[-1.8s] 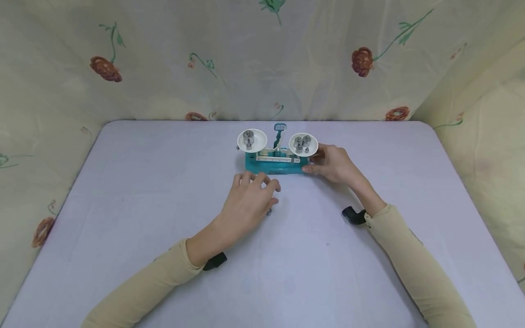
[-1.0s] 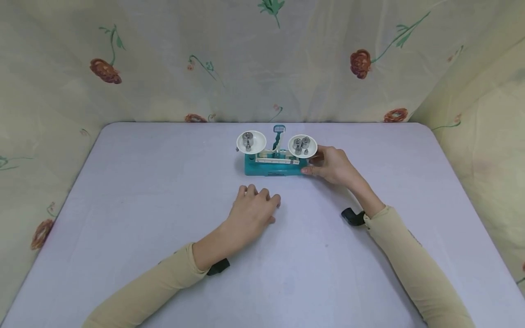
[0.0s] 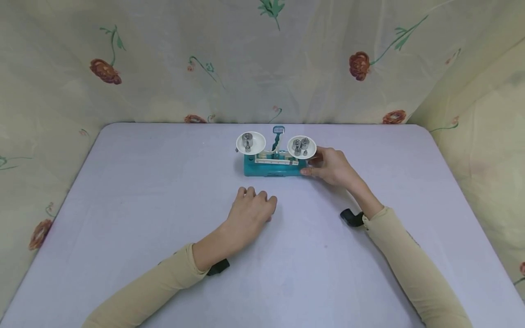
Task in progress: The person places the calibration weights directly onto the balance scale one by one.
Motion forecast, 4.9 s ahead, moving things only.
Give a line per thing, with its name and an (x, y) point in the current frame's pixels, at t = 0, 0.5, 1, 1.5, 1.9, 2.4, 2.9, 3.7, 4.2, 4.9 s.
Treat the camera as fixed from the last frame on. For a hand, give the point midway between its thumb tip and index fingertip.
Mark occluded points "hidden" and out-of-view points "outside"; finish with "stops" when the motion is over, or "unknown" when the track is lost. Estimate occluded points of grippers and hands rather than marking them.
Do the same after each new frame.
small steel calibration weight: hidden hidden hidden hidden hidden (255, 162) (251, 153) (252, 140) (258, 140) hidden
left hand: (273, 210) (272, 208) (273, 197) (269, 186) (267, 177) (267, 165) (264, 156) (264, 145) (269, 144) (270, 144)

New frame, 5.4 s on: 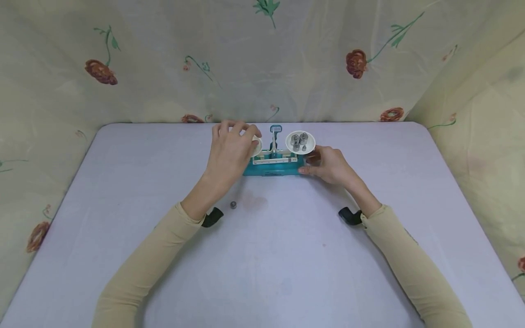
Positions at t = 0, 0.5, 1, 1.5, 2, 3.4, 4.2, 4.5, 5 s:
left hand: (265, 143) (264, 143) (263, 145) (263, 150) (262, 161) (255, 188) (248, 198) (246, 199) (245, 194)

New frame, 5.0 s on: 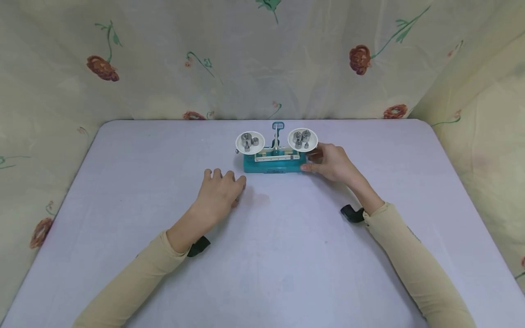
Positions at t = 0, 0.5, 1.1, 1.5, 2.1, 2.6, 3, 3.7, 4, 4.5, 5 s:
left hand: (247, 192) (246, 185) (244, 183) (245, 184) (249, 179) (252, 173) (253, 171) (254, 163) (257, 157) (261, 149) (263, 148)

